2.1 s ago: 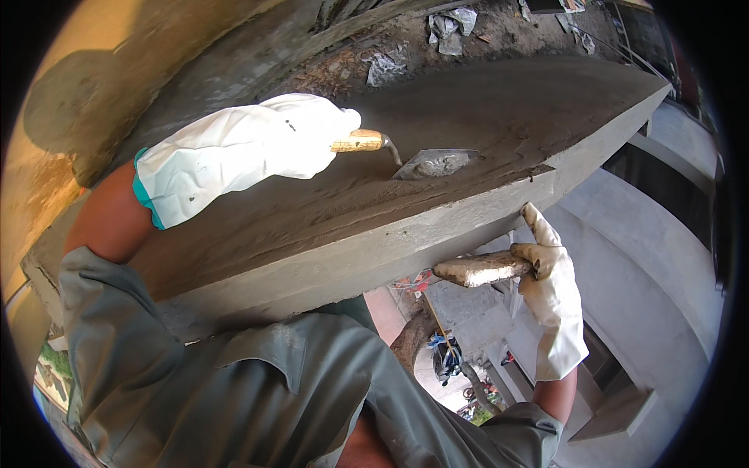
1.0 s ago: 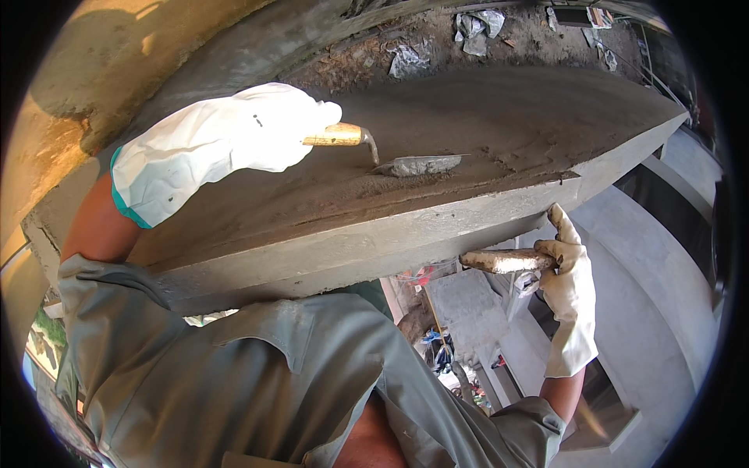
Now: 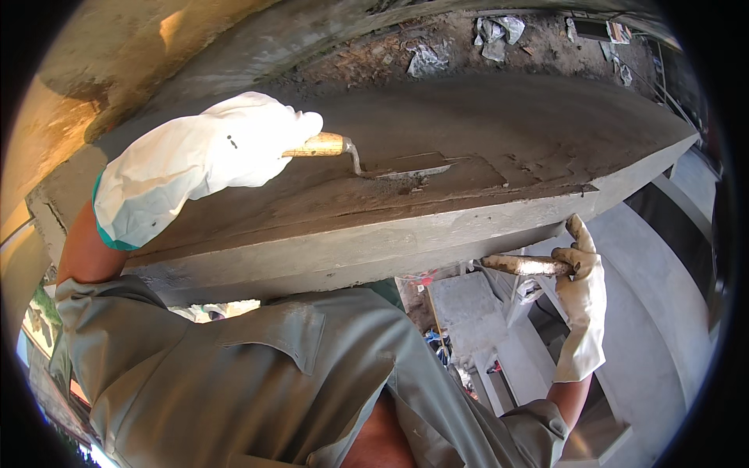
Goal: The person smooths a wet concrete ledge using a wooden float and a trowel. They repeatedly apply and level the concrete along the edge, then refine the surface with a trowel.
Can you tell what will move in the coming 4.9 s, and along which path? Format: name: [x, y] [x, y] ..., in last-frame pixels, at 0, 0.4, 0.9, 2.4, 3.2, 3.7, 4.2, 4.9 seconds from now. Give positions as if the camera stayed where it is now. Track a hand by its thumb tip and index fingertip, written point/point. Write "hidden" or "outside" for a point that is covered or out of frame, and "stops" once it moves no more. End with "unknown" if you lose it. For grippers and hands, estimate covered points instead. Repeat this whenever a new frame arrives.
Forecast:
pointed metal trowel with wooden handle: [367, 174] [316, 202] [311, 205] [422, 182] [472, 148] [528, 177] [492, 141] [541, 136]
left hand: [276, 157]/[287, 137] [212, 185]/[220, 169] [204, 198]/[216, 176] [326, 146]/[321, 137] [391, 121]/[395, 107] [428, 142]/[432, 133] [447, 117]/[442, 113] [499, 121]/[500, 120]

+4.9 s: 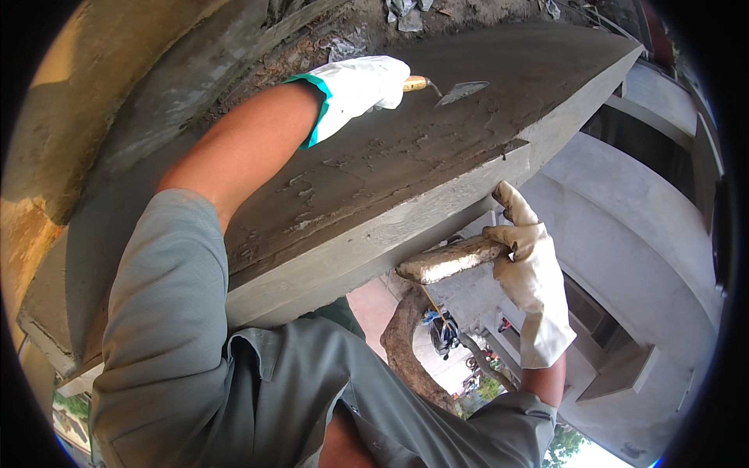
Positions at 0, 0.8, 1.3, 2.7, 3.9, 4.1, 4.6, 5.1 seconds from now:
pointed metal trowel with wooden handle: [447, 97] [435, 103] [402, 154] [373, 165] [284, 167] [295, 184] [227, 208] [232, 236]
rectangular cement-coated wooden float: [452, 259] [453, 258] [453, 258] [454, 256] [458, 254] [458, 251] [459, 251] [464, 247]
left hand: [392, 97]/[394, 96] [381, 102]/[382, 98] [324, 145]/[328, 132] [291, 161]/[282, 155] [240, 161]/[230, 169] [237, 172]/[221, 189] [162, 230]/[156, 217] [166, 246]/[161, 243]
right hand: [511, 263]/[484, 227] [510, 260]/[486, 225] [508, 254]/[488, 225] [509, 257]/[488, 222] [510, 253]/[491, 222] [510, 251]/[491, 221] [510, 247]/[491, 218] [512, 243]/[493, 215]

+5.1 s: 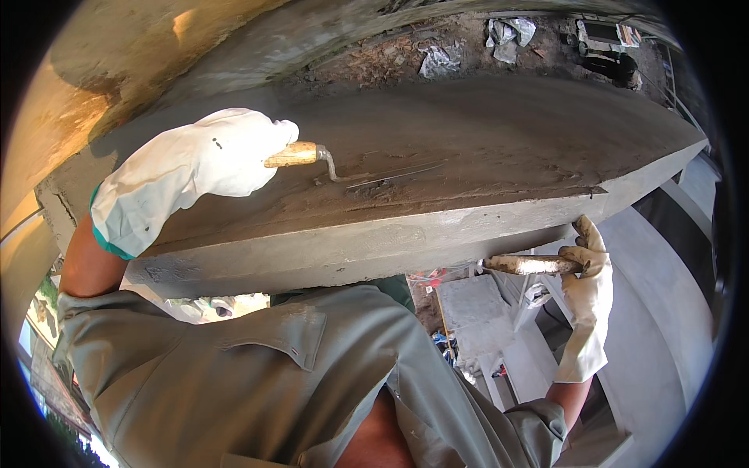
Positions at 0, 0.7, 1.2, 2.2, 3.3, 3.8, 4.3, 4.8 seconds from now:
pointed metal trowel with wooden handle: [344, 180] [276, 206] [255, 82] [420, 192] [423, 173] [410, 183] [429, 207] [453, 220]
rectangular cement-coated wooden float: [532, 264] [538, 261] [525, 237] [418, 251] [422, 208] [414, 208] [422, 229] [447, 233]
left hand: [269, 165]/[264, 160] [196, 203]/[203, 177] [188, 231]/[210, 172] [403, 191]/[398, 179] [407, 174]/[410, 167] [399, 179]/[398, 176] [417, 200]/[421, 195] [433, 217]/[441, 210]
right hand: [571, 272]/[563, 243] [578, 271]/[567, 246] [560, 266]/[556, 236] [413, 256]/[414, 256] [414, 203]/[414, 204] [407, 208]/[408, 212] [414, 230]/[416, 232] [438, 240]/[442, 238]

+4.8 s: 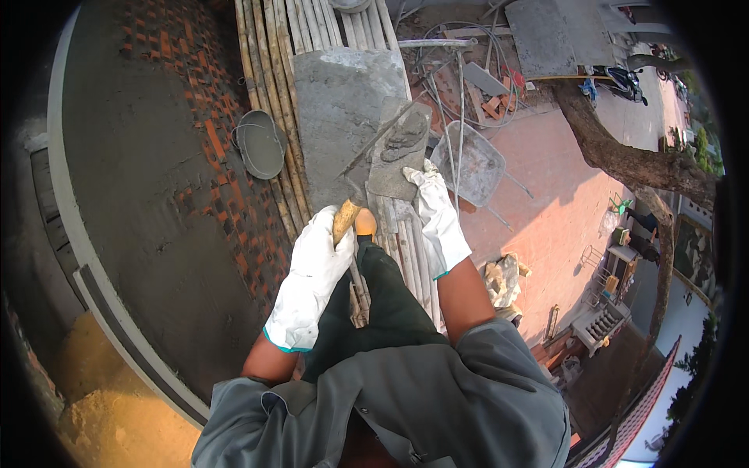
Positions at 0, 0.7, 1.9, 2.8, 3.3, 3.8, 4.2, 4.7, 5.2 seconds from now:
pointed metal trowel with wooden handle: [351, 181] [193, 437] outside outside outside stops
rectangular cement-coated wooden float: [399, 151] [231, 138] outside outside outside outside outside outside outside
left hand: [343, 227]/[333, 213] [240, 449]/[235, 449] outside outside outside stops
right hand: [407, 172]/[411, 154] [324, 163]/[263, 104] outside outside outside outside outside/[309, 466] outside outside/[315, 464]

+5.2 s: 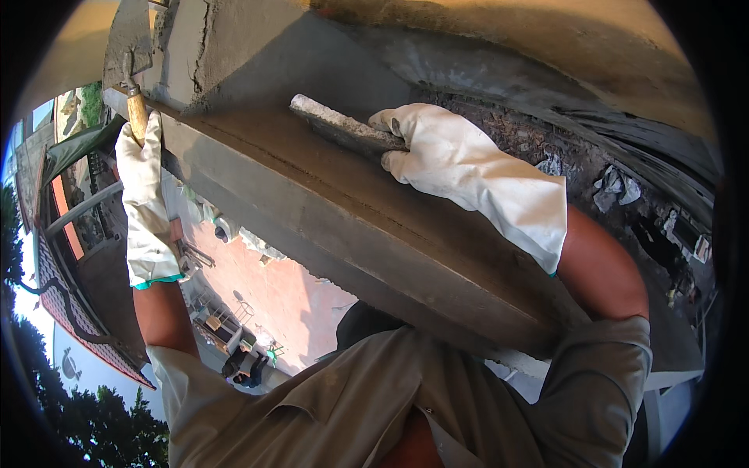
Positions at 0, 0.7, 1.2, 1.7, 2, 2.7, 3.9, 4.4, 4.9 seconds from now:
pointed metal trowel with wooden handle: [128, 68] [132, 64] [137, 57] [140, 55] [142, 54] [141, 55] [139, 64] stops
rectangular cement-coated wooden float: [349, 131] [417, 135] [476, 188] [489, 251] [521, 219] [482, 165] [492, 228] [545, 241] [535, 260]
right hand: [395, 158]/[385, 127] [466, 185]/[449, 150] [540, 246]/[522, 198] [545, 309]/[533, 250] [575, 292]/[567, 223] [548, 250]/[536, 181] [544, 271]/[532, 218] [573, 277]/[571, 239] [550, 276]/[538, 248]

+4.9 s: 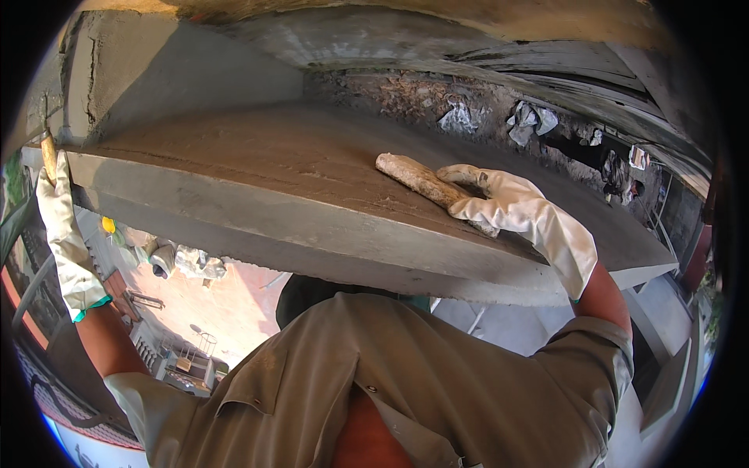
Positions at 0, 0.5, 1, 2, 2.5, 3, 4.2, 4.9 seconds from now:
pointed metal trowel with wooden handle: [44, 117] [48, 112] [50, 116] [63, 120] [63, 126] [64, 118] [62, 114] [58, 122]
rectangular cement-coated wooden float: [435, 192] [400, 189] [354, 176] [179, 131] [216, 131] [215, 126] [186, 130] [220, 145]
left hand: [61, 162]/[61, 160] [64, 159]/[62, 157] [67, 153]/[64, 156] [76, 146]/[71, 155] stops
right hand: [454, 202]/[437, 181] [431, 203]/[405, 164] [374, 166]/[348, 155] [170, 119]/[155, 116] [191, 111]/[182, 106] [195, 117]/[190, 114] [156, 137]/[163, 126] [173, 147]/[176, 136]

